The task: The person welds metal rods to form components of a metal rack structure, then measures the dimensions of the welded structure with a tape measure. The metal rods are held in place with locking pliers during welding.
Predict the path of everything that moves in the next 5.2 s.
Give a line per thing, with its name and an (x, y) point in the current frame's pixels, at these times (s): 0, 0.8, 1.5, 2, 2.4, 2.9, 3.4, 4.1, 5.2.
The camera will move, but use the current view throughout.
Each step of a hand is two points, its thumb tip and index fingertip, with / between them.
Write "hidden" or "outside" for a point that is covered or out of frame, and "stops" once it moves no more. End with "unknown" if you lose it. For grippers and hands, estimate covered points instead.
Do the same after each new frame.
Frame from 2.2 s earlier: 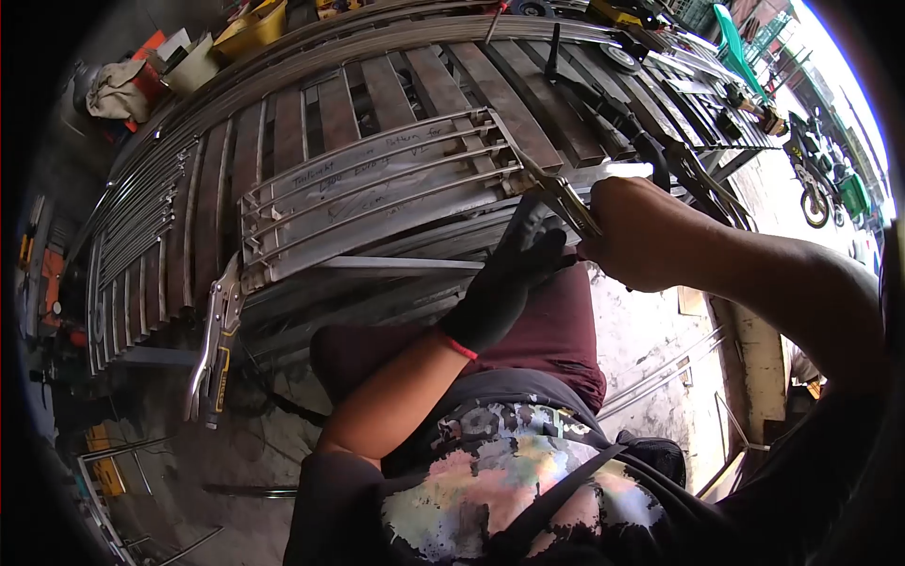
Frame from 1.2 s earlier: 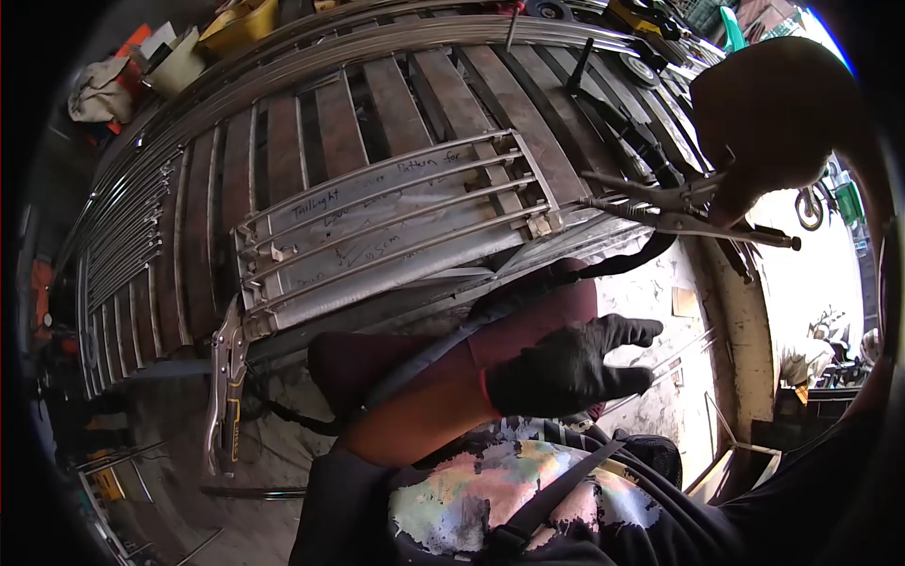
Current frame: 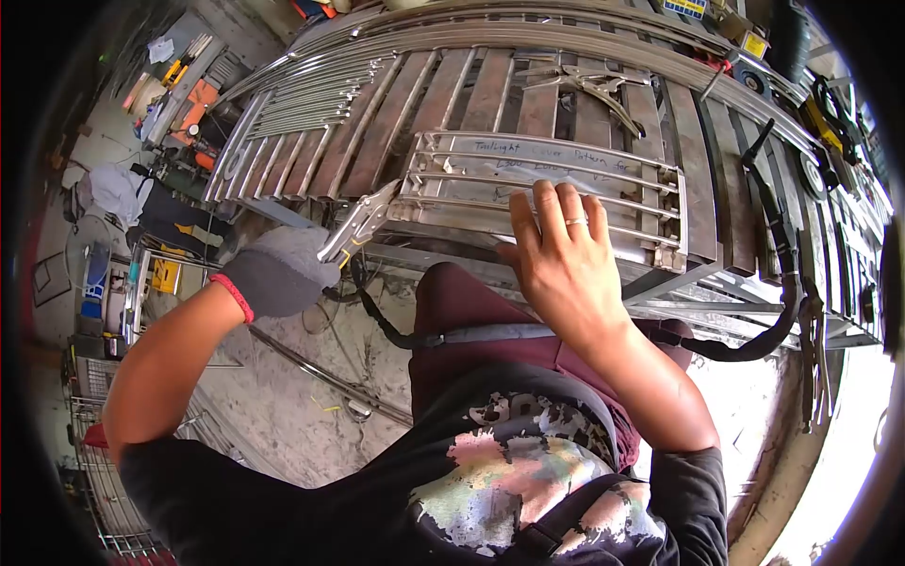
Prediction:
locking pliers with gray and yellow handle: (353, 231) (347, 153) (326, 150) stops
four-rod metal rack: (537, 192) (537, 192) (577, 189) (574, 188) (576, 188) (501, 172) (507, 177) (492, 160) (473, 168)
left hand: (323, 275)/(314, 268) (299, 181)/(301, 165) (532, 219)/(566, 129) (525, 215)/(562, 130) (527, 218)/(564, 136) (391, 114)/(401, 88) (496, 262)/(506, 220) (491, 222)/(498, 194) (506, 256)/(531, 223)
right hand: (517, 247)/(525, 199) (513, 243)/(532, 205) (582, 228)/(554, 263) (578, 225)/(552, 250) (580, 232)/(547, 271) (522, 221)/(540, 222) (463, 154)/(503, 137) (497, 192)/(487, 110) (506, 197)/(487, 119)

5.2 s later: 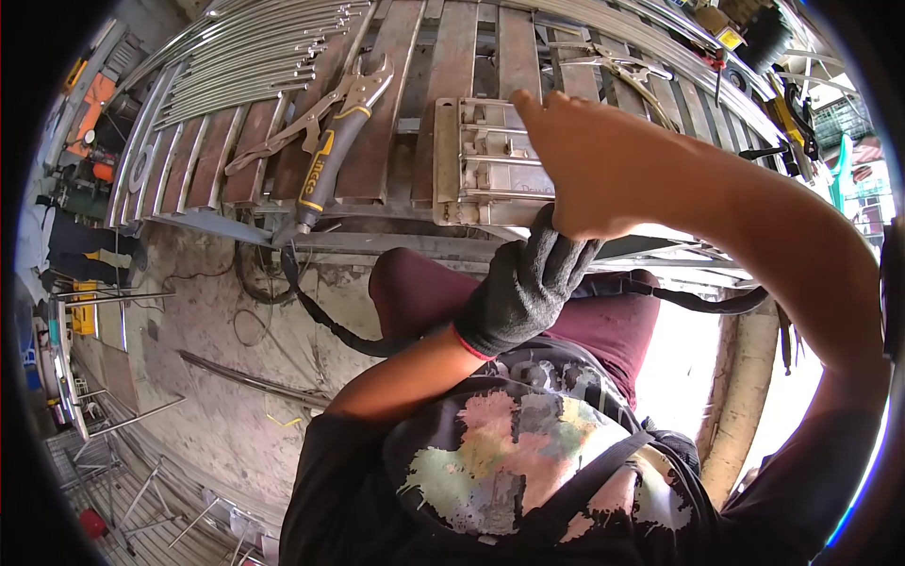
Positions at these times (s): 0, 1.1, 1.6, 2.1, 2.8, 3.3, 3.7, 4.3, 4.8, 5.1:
four-rod metal rack: (537, 163) (534, 145) (596, 101) (759, 91) (816, 234) (751, 0) (737, 33) (629, 136) (682, 136) (699, 155)
black TIG welding torch: (761, 156) (761, 156) (761, 156) (761, 156) hidden hidden hidden (754, 196) (836, 194) (832, 162)
left hand: (552, 260)/(590, 226) (539, 251)/(547, 213) (549, 237)/(543, 210) (618, 232)/(638, 164) (744, 276)/(750, 267) (736, 93)/(732, 48) (657, 84)/(655, 48) (575, 128)/(562, 111) (646, 130)/(637, 122) (660, 140)/(653, 134)
right hand: (587, 205)/(547, 100) (565, 182)/(558, 121) (605, 140)/(575, 41) (761, 123)/(729, 32) (875, 241)/(843, 108) (852, 202)/(819, 95) (823, 265)/(834, 188) (749, 223)/(766, 192) (836, 217)/(857, 201) (840, 232)/(865, 198)

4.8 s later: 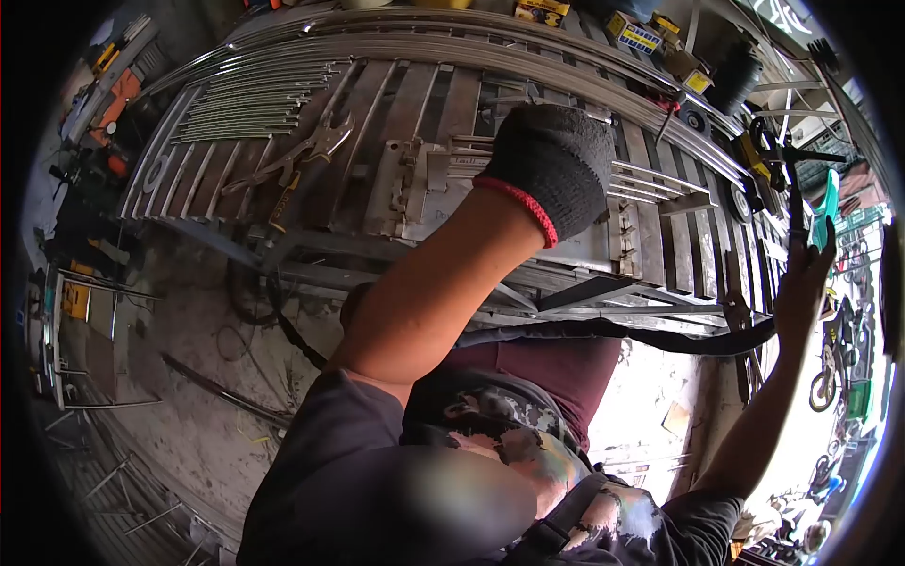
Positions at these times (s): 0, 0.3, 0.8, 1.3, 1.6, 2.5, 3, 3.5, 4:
four-rod metal rack: (611, 178) (633, 197) (534, 172) (528, 173) stops
black TIG welding torch: (796, 219) (774, 180) (638, 171) (618, 184) (615, 180) (608, 182) stops
left hand: (576, 176)/(569, 169) (595, 185)/(589, 180) (647, 178)/(629, 161) (643, 190)/(625, 182) (648, 185)/(631, 177) (651, 185)/(638, 176) (654, 184)/(642, 175) (651, 179)/(642, 169) (651, 179)/(643, 167)
right hand: (798, 243)/(822, 222) (787, 250)/(816, 207) (665, 250)/(698, 176) (646, 248)/(672, 182) (648, 246)/(667, 176) (643, 250)/(663, 172) (642, 248)/(658, 170) (643, 245)/(662, 168) (638, 251)/(649, 174)

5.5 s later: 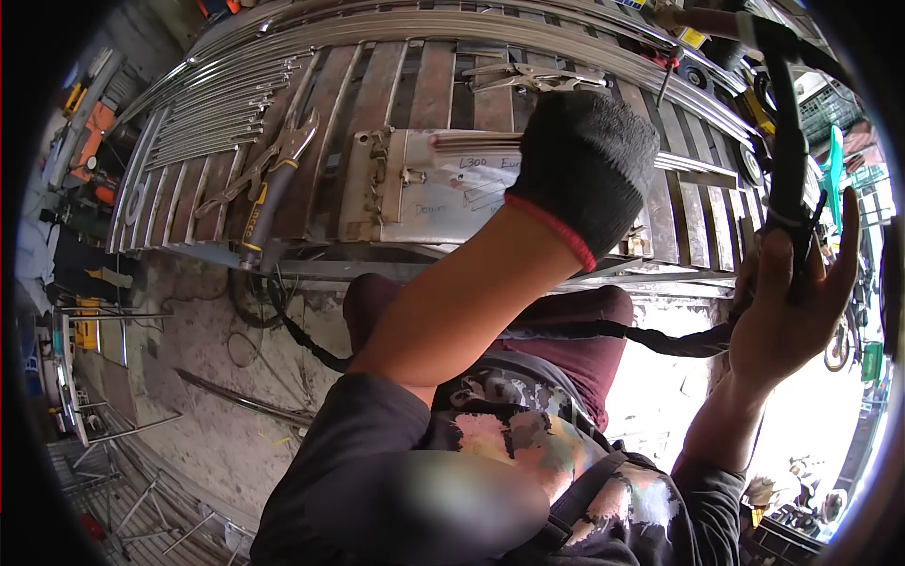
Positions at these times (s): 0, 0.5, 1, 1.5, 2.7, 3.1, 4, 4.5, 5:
four-rod metal rack: (502, 144) (603, 160) (622, 138) (503, 110) (510, 153) stops
black TIG welding torch: (789, 156) (807, 207) (787, 202) (696, 179) (580, 198) (575, 193) (566, 187) stops
left hand: (616, 155)/(608, 153) (597, 180)/(596, 113) (597, 128)/(593, 98) (633, 137)/(621, 128) (654, 152)/(649, 127) (654, 150)/(649, 128) (643, 148)/(638, 131) stops
right hand: (775, 228)/(840, 196) (792, 268)/(849, 243) (773, 286)/(818, 242) (715, 294)/(774, 218) (622, 285)/(646, 205) (622, 281)/(639, 200) (617, 276)/(628, 195) (620, 274)/(637, 191) (622, 276)/(639, 192)

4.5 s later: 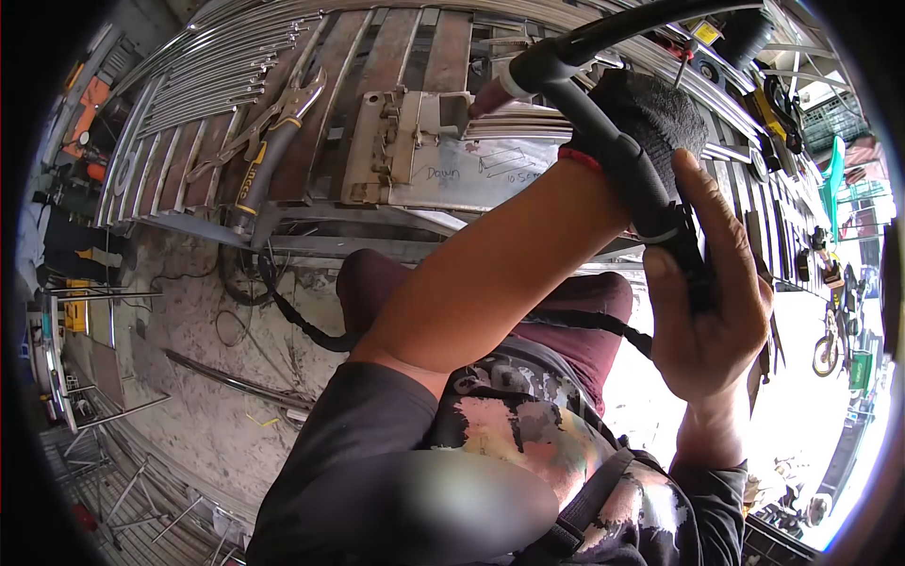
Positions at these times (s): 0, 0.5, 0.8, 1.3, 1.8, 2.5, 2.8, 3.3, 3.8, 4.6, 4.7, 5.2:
four-rod metal rack: (534, 125) (535, 125) (534, 124) (535, 123) (537, 126) (635, 80) (615, 111) (592, 118) (497, 93) (518, 119) stops
black TIG welding torch: (621, 156) (620, 156) (619, 154) (634, 151) (832, 217) (862, 288) (772, 162) (686, 82) (707, 68) (633, 155) (631, 153) (618, 141)
left hand: (679, 125)/(674, 112) (679, 129)/(673, 117) (680, 128)/(674, 118) (675, 130)/(670, 124) (654, 138)/(648, 132) (653, 71)/(653, 68) (636, 106)/(629, 96) (647, 202)/(657, 180) (646, 117)/(627, 111) (669, 139)/(652, 138) (671, 148)/(647, 144) (680, 160)/(654, 142)
right hand: (667, 253)/(692, 166) (667, 255)/(693, 167) (666, 251)/(690, 166) (691, 248)/(760, 171) (802, 269)/(851, 272) (827, 323)/(866, 316) (747, 235)/(779, 223) (688, 157)/(710, 138) (706, 135)/(752, 96) (667, 265)/(712, 171) (665, 262)/(708, 168) (666, 247)/(696, 145)

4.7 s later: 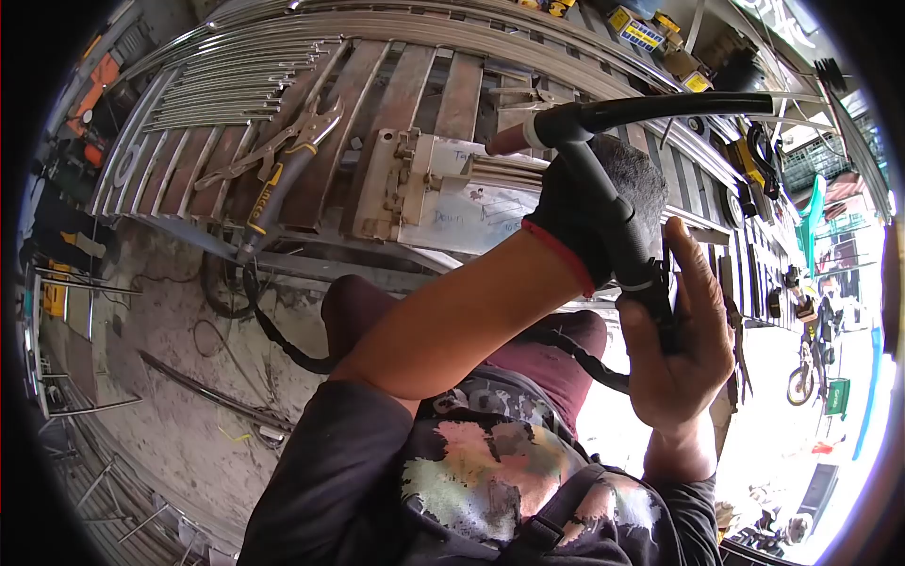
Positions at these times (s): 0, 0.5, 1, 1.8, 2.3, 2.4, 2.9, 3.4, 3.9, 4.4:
four-rod metal rack: (518, 174) (517, 173) (516, 174) (516, 173) (517, 172) (516, 174) (517, 174) (518, 179) (521, 201) (613, 246)
black TIG welding torch: (615, 216) (606, 208) (605, 205) (606, 206) (608, 206) (607, 205) (604, 204) (742, 238) (758, 269) (764, 299)
left hand: (649, 206)/(629, 201) (657, 215)/(635, 198) (657, 212)/(640, 200) (662, 199)/(646, 179) (648, 200)/(635, 183) (647, 198)/(636, 182) (646, 194)/(641, 181) (623, 206)/(616, 201) (620, 231)/(605, 224) (601, 269)/(626, 192)
right hand: (636, 306)/(678, 231) (637, 295)/(669, 214) (634, 292)/(663, 213) (634, 295)/(661, 214) (638, 293)/(666, 215) (637, 293)/(664, 216) (641, 293)/(677, 206) (701, 291)/(779, 252) (718, 317)/(766, 280) (725, 349)/(765, 317)

